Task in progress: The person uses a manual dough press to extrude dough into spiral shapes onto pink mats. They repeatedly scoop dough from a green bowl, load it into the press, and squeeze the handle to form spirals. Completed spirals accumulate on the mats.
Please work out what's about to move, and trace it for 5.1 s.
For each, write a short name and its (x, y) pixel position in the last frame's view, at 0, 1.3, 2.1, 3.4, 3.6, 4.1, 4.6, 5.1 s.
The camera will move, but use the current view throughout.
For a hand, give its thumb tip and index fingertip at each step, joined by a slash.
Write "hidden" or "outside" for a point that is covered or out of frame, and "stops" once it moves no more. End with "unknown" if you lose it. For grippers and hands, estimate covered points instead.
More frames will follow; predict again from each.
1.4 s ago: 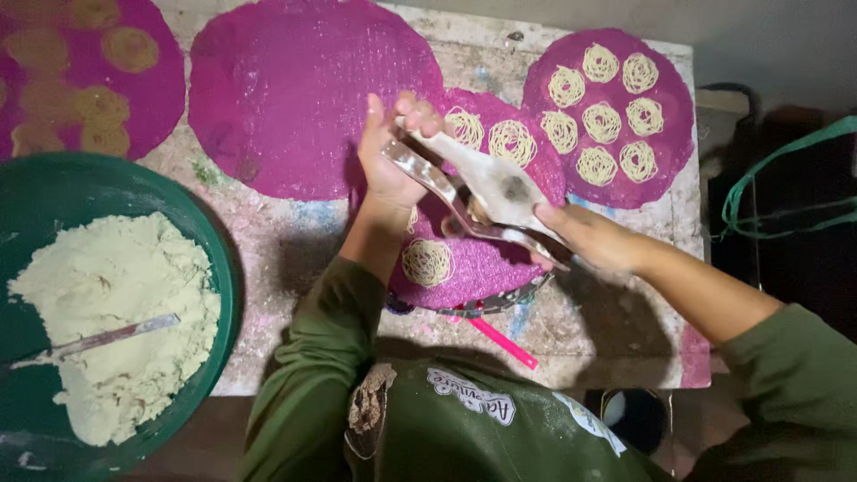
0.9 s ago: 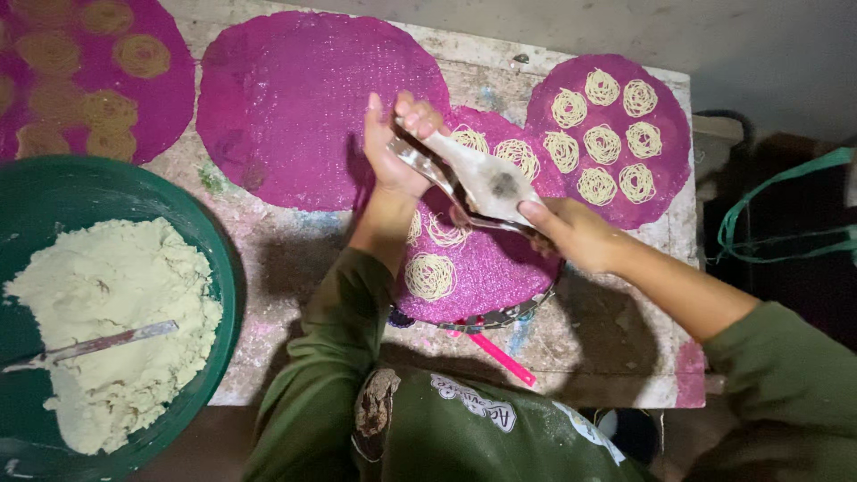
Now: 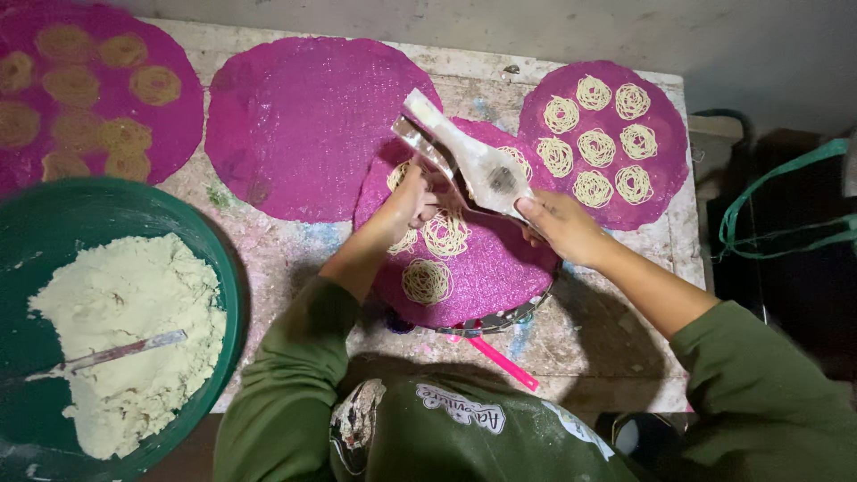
wooden hand dough press: (485, 178) (529, 186) (542, 180) (497, 242) (518, 238) (519, 225) (640, 251) (364, 432)
round pink mesh mat: (458, 224) (462, 238) (451, 236) (463, 230) (463, 230) (458, 222) (455, 205) (455, 205)
left hand: (420, 161)/(442, 181) (425, 92)/(453, 125) (476, 152)/(493, 177) (401, 162)/(425, 189) (423, 165)/(443, 189) (456, 194)/(477, 217) (338, 262)/(318, 231) (390, 404)/(408, 352)
right hand: (523, 202)/(525, 228) (567, 205)/(566, 230) (578, 207)/(580, 224) (534, 261)/(530, 256) (558, 257)/(559, 256) (559, 252)/(564, 266) (642, 308)/(611, 310) (453, 452)/(462, 395)

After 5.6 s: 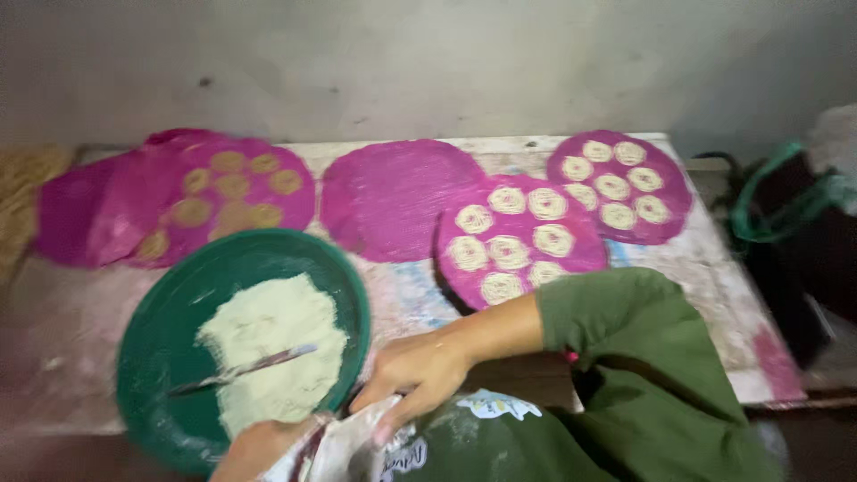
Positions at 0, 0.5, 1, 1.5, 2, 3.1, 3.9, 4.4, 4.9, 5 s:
wooden hand dough press: (335, 449) (182, 376) (133, 360) (159, 308) (128, 329) (218, 329) (159, 343) (153, 321) (191, 326) (178, 328)
long flat dough spatula: (246, 368) (254, 356) (261, 345) (220, 301) (248, 327) (263, 276) (246, 286) (237, 301) (258, 294) (264, 293)
left hand: (287, 464)/(332, 416) (147, 447)/(192, 409) (167, 373)/(138, 347) (174, 321)/(128, 294) (154, 319)/(116, 310) (234, 347)/(195, 313) (197, 342)/(148, 320) (188, 337)/(136, 313) (183, 328)/(138, 304) (203, 332)/(153, 302)
right hand: (386, 445)/(373, 431) (270, 288)/(260, 278) (259, 357)/(257, 346) (266, 311)/(232, 295) (263, 326)/(262, 321) (264, 284)/(271, 278) (247, 298)/(249, 290) (254, 306)/(231, 299) (239, 305)/(235, 302) (241, 319)/(229, 313)

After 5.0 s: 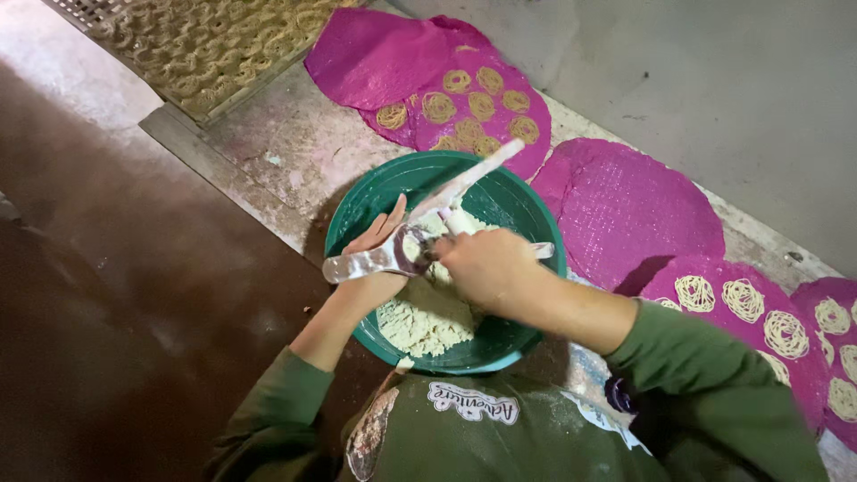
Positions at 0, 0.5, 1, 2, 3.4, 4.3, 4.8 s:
wooden hand dough press: (412, 238) (377, 209) (519, 328) outside (805, 477) (791, 457) outside
long flat dough spatula: (482, 250) (439, 310) stops
round pink mesh mat: (737, 335) (737, 335) (737, 335) (726, 371) (759, 381) (703, 364) (716, 371)
round dark turntable tray: hidden hidden hidden (710, 385) (744, 396) (697, 383) (724, 393)
left hand: (421, 251)/(417, 207) (376, 258)/(374, 225) (526, 356)/(513, 323) (622, 379)/(617, 328) (733, 339)/(752, 365) (724, 354)/(732, 387) (638, 328)/(646, 327)
right hand: (462, 267)/(451, 251) (467, 223)/(468, 150) (617, 357)/(624, 301) outside outside outside outside

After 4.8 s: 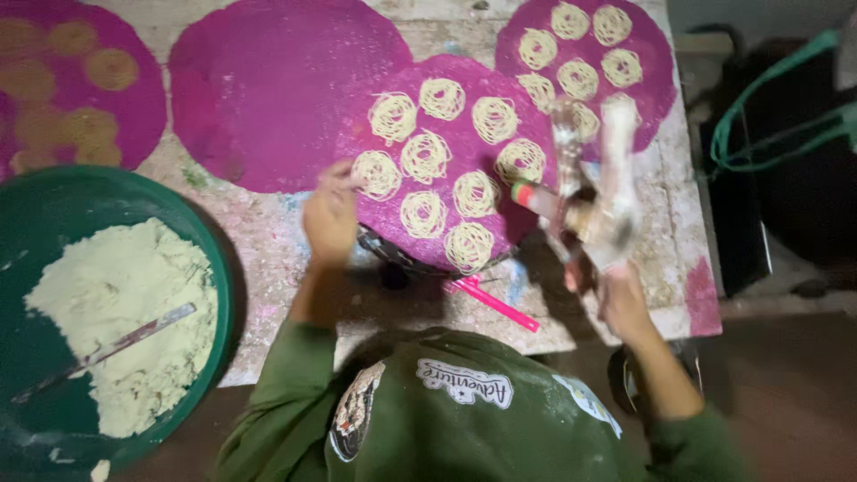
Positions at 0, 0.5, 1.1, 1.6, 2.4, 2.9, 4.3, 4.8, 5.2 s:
wooden hand dough press: (592, 214) (645, 252) (646, 254) (653, 264) (474, 202) (460, 174) (452, 154) (383, 137) (374, 115)
round pink mesh mat: (288, 94) (291, 84) outside (431, 145) (443, 155) (443, 155) (445, 155) (434, 156) (434, 156)
left hand: (350, 182)/(355, 176) (306, 153)/(303, 151) outside (483, 197)/(487, 193) (340, 115)/(391, 124) (343, 117)/(372, 131) (325, 122)/(357, 103) (244, 90)/(283, 108) (234, 71)/(268, 87)
right hand: (610, 261)/(575, 271) (648, 308)/(606, 269) (647, 303)/(606, 275) (649, 311)/(610, 291) (521, 207)/(521, 256) (501, 190)/(522, 216) (497, 170)/(500, 200) (418, 141)/(436, 157) (410, 121)/(422, 125)

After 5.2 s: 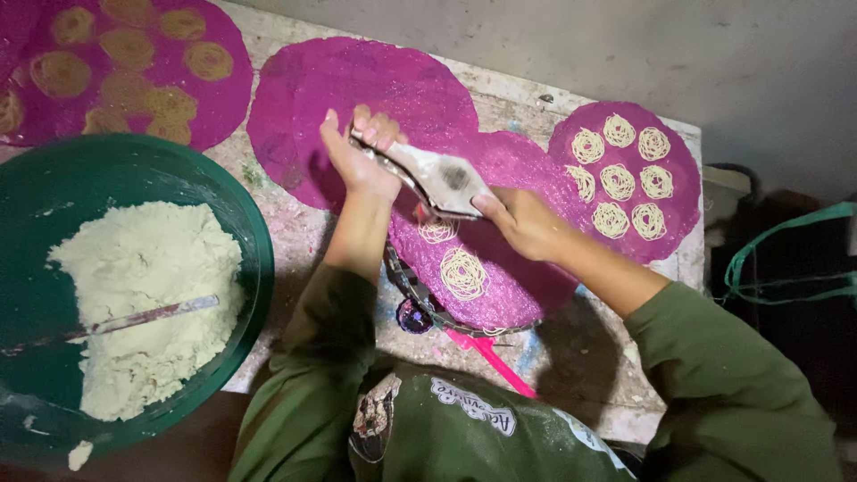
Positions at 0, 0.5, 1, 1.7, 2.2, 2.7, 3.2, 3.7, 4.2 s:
wooden hand dough press: (445, 182) (456, 165) (481, 147) (384, 472) (88, 429) (60, 304) outside (26, 284) (67, 273)
round pink mesh mat: (487, 230) (487, 230) (486, 235) (493, 214) stops
left hand: (333, 113)/(359, 135) (350, 115)/(385, 122) (391, 199)/(386, 172) outside (54, 462)/(86, 447) (129, 335)/(135, 324) (62, 329)/outside (92, 299)/outside (100, 332)/(79, 283)
right hand: (478, 197)/(481, 199) (493, 185)/(498, 187) (508, 178)/(505, 185) outside/(478, 405) (328, 339)/(330, 300) (101, 283)/(14, 225) (17, 262)/outside (68, 243)/(25, 221) (155, 228)/(116, 205)

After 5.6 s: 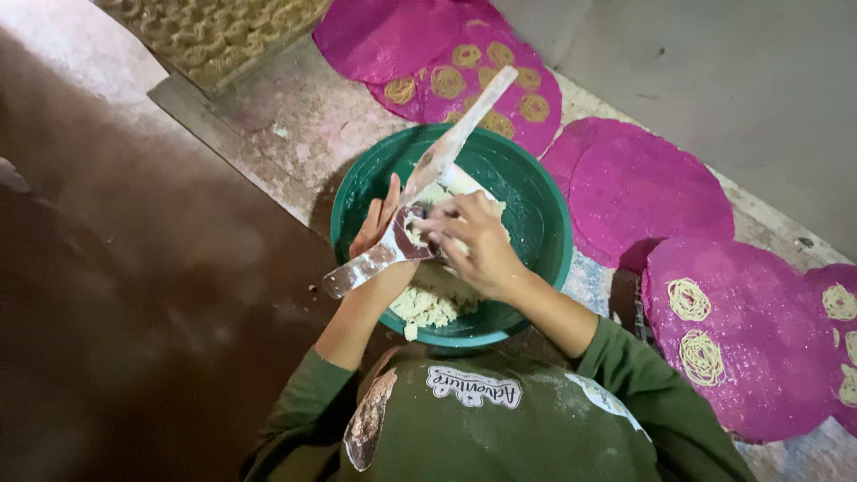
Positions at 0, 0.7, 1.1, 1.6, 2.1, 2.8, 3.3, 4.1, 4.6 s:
wooden hand dough press: (410, 224) (374, 233) (368, 239) (367, 239) (364, 230) (374, 224) (428, 241) (381, 220) (397, 228)
long flat dough spatula: (433, 269) (433, 269) (433, 269) (438, 261) (443, 254) (499, 303) (486, 242) (495, 210) (493, 206)
left hand: (429, 237)/(398, 179) (395, 233)/(370, 201) (394, 236)/(366, 210) (392, 239)/(362, 209) (390, 230)/(365, 201) (396, 229)/(369, 190) (438, 259)/(438, 220) (403, 230)/(390, 195) (414, 245)/(404, 195)
right hand: (432, 246)/(421, 236) (430, 316)/(424, 298) (403, 320)/(382, 291) (405, 263)/(397, 242) (470, 271)/(459, 251) (520, 313)/(501, 307) (473, 259)/(467, 247) (517, 228)/(500, 220) (515, 223)/(489, 212)

